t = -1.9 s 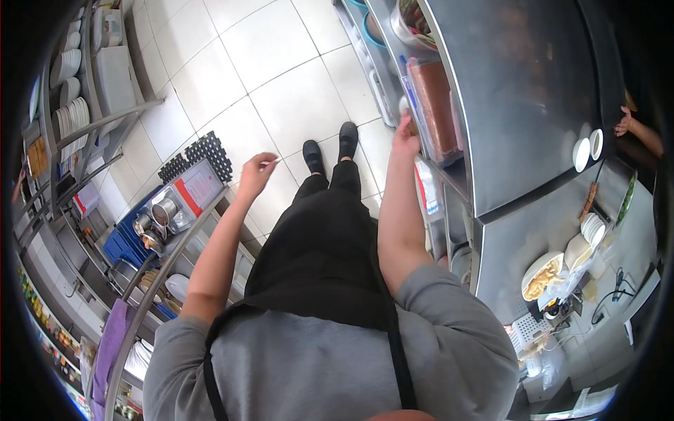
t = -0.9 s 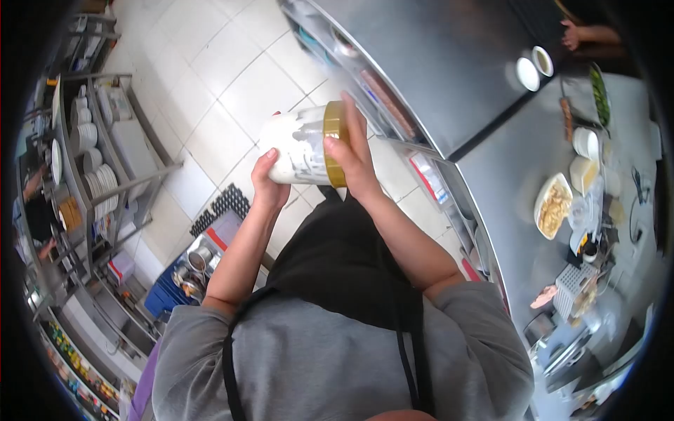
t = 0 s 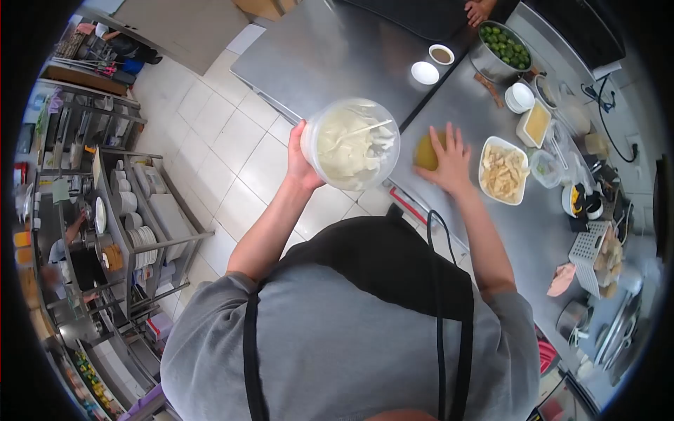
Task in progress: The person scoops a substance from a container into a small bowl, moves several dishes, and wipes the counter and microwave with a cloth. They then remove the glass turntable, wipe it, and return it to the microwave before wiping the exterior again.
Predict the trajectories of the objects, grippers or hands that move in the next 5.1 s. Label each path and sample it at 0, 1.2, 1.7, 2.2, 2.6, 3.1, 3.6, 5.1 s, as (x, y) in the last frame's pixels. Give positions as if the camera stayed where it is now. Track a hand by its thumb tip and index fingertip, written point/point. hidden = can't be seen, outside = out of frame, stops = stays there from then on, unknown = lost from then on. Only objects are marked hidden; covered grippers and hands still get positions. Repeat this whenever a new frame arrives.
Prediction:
clear plastic jar of white sauce: (351, 144) (353, 108) (355, 97) (367, 85) (359, 72) (346, 72) (349, 73) (299, 170)
round yellow jar lid: (429, 154) hidden (446, 156) (446, 156) (446, 156) (446, 156) (446, 156) (321, 164)
white plastic spoon: (360, 132) hidden (397, 96) (391, 115) (405, 86) (432, 67) (437, 52) hidden
left hand: (296, 118)/(338, 110) (306, 72)/(342, 67) (310, 66)/(342, 61) (330, 62)/(354, 60) (327, 57)/(347, 54) (311, 59)/(330, 56) (315, 60)/(335, 56) (280, 146)/(304, 145)
right hand: (422, 164)/(432, 122) (413, 114)/(390, 95) (432, 118)/(417, 102) (412, 117)/(404, 116) (432, 94)/(424, 93) (452, 71)/(445, 66) (462, 60)/(455, 52) (324, 187)/(310, 140)

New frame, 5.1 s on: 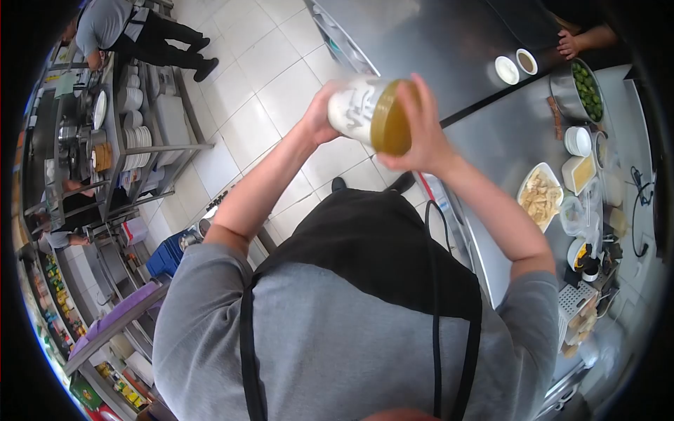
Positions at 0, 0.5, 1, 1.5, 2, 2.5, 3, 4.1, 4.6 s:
clear plastic jar of white sauce: (356, 112) (294, 162) (363, 135) hidden hidden hidden hidden hidden hidden
round yellow jar lid: (396, 118) (318, 164) (369, 122) hidden hidden hidden hidden hidden hidden
pink cleaning cloth: (538, 317) (538, 317) (538, 317) (538, 317) (538, 317) (543, 315) (525, 292) (535, 302) (514, 243)
white square dish of pale food: (540, 197) (540, 197) (540, 197) (540, 197) (540, 197) (540, 197) (538, 196) (541, 221) (542, 216)
left hand: (345, 76)/(371, 86) (289, 140)/(304, 145) (360, 121)/(357, 120) (391, 112)/(393, 114) (378, 169)/(375, 163) (505, 229)/(500, 220) (522, 202)/(525, 192) (528, 215)/(531, 207) (526, 210)/(531, 203)
right hand: (383, 143)/(397, 86) (324, 158)/(326, 154) (398, 186)/(400, 183) (399, 291)/(402, 288) (442, 321)/(431, 323) (536, 323)/(543, 324) (522, 307)/(536, 303) (541, 299)/(552, 305) (515, 265)/(528, 256)

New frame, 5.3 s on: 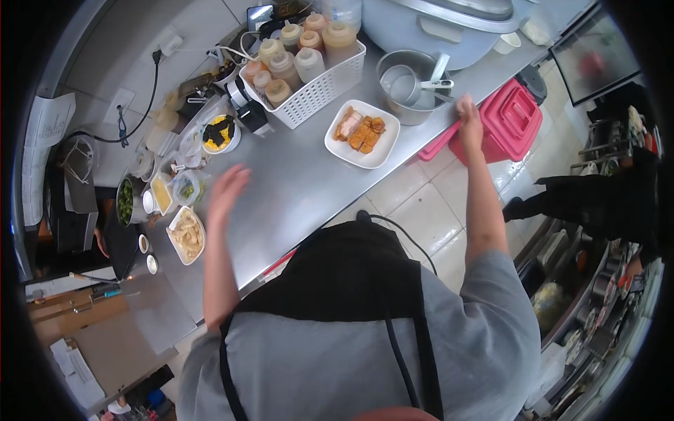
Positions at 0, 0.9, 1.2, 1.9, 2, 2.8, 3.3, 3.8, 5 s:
pink cleaning cloth: (463, 103) (362, 99) (269, 198) (313, 161) (277, 202) (495, 81) (507, 67) (480, 108) (399, 107)
white square dish with fried cutlet: (362, 134) (269, 186) (231, 207) (211, 206) stops
steel pot holding ladles: (411, 86) (411, 86) (411, 86) (411, 86) (411, 86) (408, 86) (398, 92) (405, 89) (353, 133)
left hand: (242, 171)/(242, 162) (246, 209)/(248, 195) (221, 237)/(222, 224) (229, 234)/(240, 230) (239, 227)/(253, 225) (391, 98)/(390, 100) (375, 109)/(375, 106) (386, 104)/(387, 103) (336, 158)/(338, 155)
right hand: (463, 111)/(465, 96) (342, 101)/(349, 82) (270, 199)/(260, 189) (293, 171)/(300, 156) (271, 219)/(269, 206) (500, 80)/(495, 77) (508, 64)/(511, 56) (485, 96)/(481, 103) (407, 115)/(404, 100)

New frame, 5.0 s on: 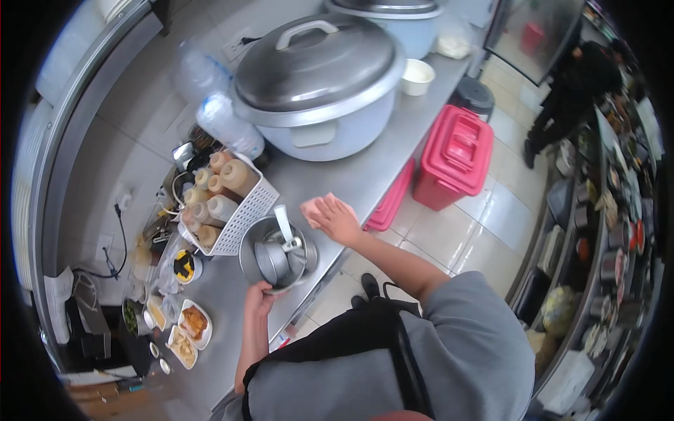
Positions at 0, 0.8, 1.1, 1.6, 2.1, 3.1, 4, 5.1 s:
pink cleaning cloth: (319, 209) (555, 215) (581, 192) (503, 174) (448, 104) hidden hidden hidden
steel pot holding ladles: (277, 255) (301, 215) stops
red lidded plastic bin: (454, 156) (454, 156) (454, 156) (454, 156) (454, 156) (450, 172) (423, 214) (423, 214)
left hand: (267, 281)/(270, 276) (431, 213)/(427, 209) (446, 192)/(448, 192) (437, 114)/(428, 108) (444, 126)/(437, 117) (450, 205)/(454, 213) (467, 83)/(459, 69) (458, 80)/(449, 61)
right hand: (321, 221)/(314, 208) (570, 209)/(562, 206) (594, 185)/(582, 174) (502, 164)/(495, 162) (447, 110)/(445, 108) (466, 129)/(464, 122) (499, 109)/(500, 113) (458, 79)/(456, 73)

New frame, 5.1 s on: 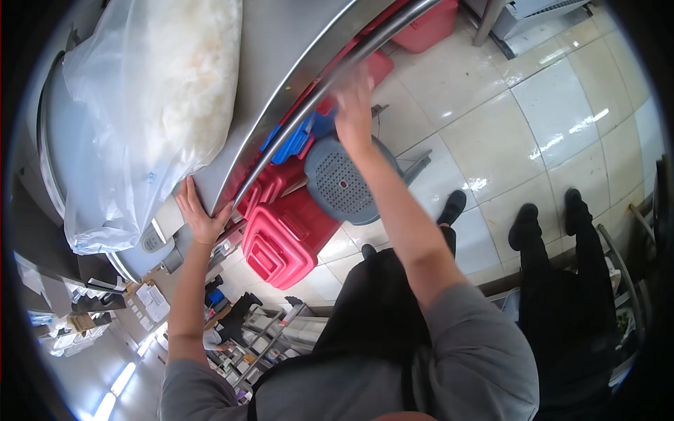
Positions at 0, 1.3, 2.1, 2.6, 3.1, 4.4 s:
left hand: (232, 198)/(189, 174) (227, 200)/(185, 177) (214, 213)/(184, 190) (142, 228)/(144, 215) unknown
right hand: (338, 95)/(332, 78) (387, 198)/(383, 186) unknown

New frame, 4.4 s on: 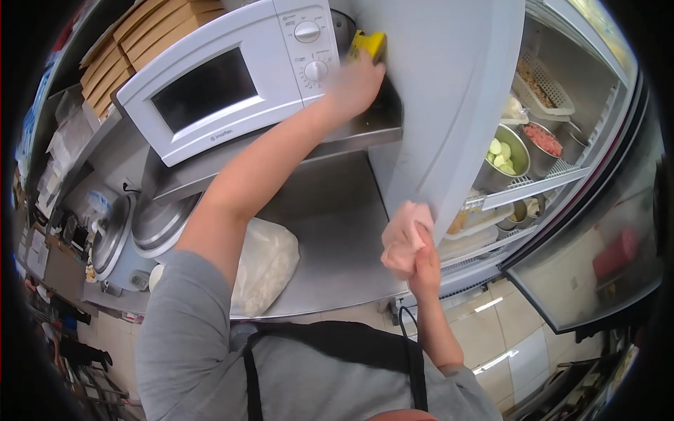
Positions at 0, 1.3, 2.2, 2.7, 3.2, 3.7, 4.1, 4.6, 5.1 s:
pink cleaning cloth: (403, 240) (356, 98) (361, 76) (373, 143) (261, 139) (365, 141) (357, 124) (175, 181) (163, 183)
yellow box: (368, 46) hidden hidden (363, 36) (359, 45) (359, 48) (356, 60) stops
left hand: (371, 74)/(373, 65) (355, 3)/(354, 6) (358, 7)/(357, 8) (377, 59)/(377, 52) (378, 78)/(374, 77) (372, 80)/(372, 79) (296, 91)/(305, 65) (95, 188)/(95, 177) (104, 170)/(108, 163)
right hand: (426, 241)/(413, 218) (339, 80)/(346, 90) (336, 77)/(345, 77) (358, 125)/(365, 122) (260, 150)/(268, 147) (322, 133)/(329, 125) (303, 126)/(317, 124) (151, 202)/(159, 177) (159, 204)/(156, 200)

